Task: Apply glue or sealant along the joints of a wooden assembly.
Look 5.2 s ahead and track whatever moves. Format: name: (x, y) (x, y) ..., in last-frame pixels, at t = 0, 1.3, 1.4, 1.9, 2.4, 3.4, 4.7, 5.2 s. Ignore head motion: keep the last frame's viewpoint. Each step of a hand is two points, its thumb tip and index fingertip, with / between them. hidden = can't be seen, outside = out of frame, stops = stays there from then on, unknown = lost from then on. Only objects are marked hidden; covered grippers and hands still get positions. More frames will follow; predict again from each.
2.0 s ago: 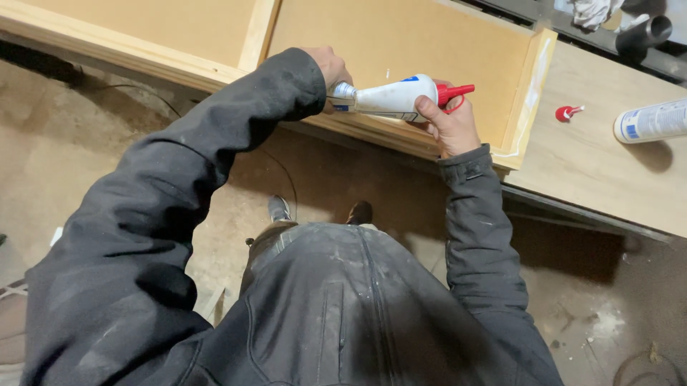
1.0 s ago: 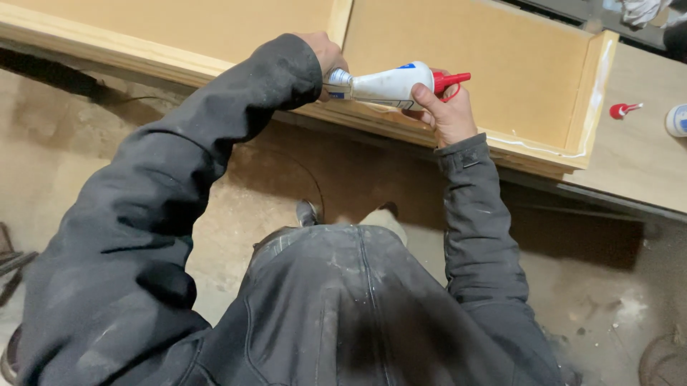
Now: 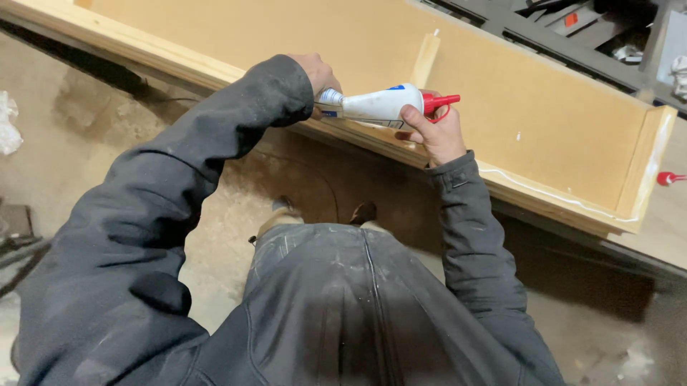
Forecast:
white glue bottle with red nozzle: (382, 105) (297, 63) (296, 61) (291, 56) (276, 54) (261, 59) (219, 43) (210, 38)
left hand: (316, 118)/(339, 103) (227, 69)/(254, 56) (225, 69)/(254, 56) (221, 64)/(246, 51) (202, 64)/(231, 48) (183, 62)/(214, 48) (141, 45)/(176, 33) (132, 41)/(167, 28)
right hand: (407, 109)/(409, 95) (319, 68)/(328, 55) (318, 67)/(327, 54) (312, 59)/(323, 46) (297, 58)/(306, 45) (281, 65)/(294, 51) (238, 45)/(254, 33) (227, 41)/(244, 29)

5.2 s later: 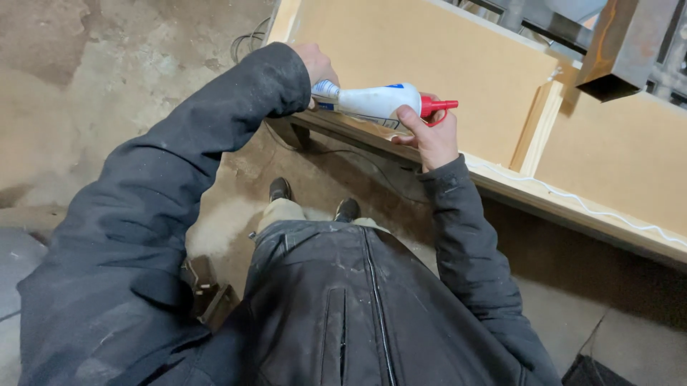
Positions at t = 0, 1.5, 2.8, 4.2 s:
white glue bottle with red nozzle: (379, 103) (374, 99) (385, 86) (391, 68)
left hand: (308, 105)/(337, 94) (303, 96)/(328, 89) (315, 79)/(336, 74) (323, 68)/(348, 51)
right hand: (405, 109)/(409, 95) (399, 105)/(404, 93) (408, 90)/(413, 79) (415, 80)/(422, 67)

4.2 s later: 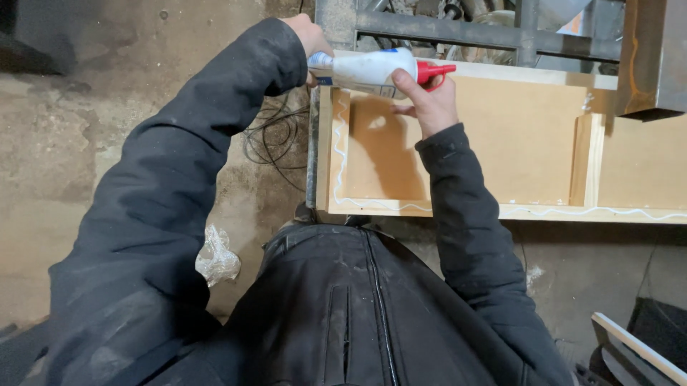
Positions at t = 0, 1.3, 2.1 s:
white glue bottle with red nozzle: (375, 70) (549, 95) (533, 93)
left hand: (310, 83)/(331, 63) (469, 102)/(495, 79) (459, 64)/(491, 54)
right hand: (400, 75)/(404, 62) outside (533, 126)/(595, 77)

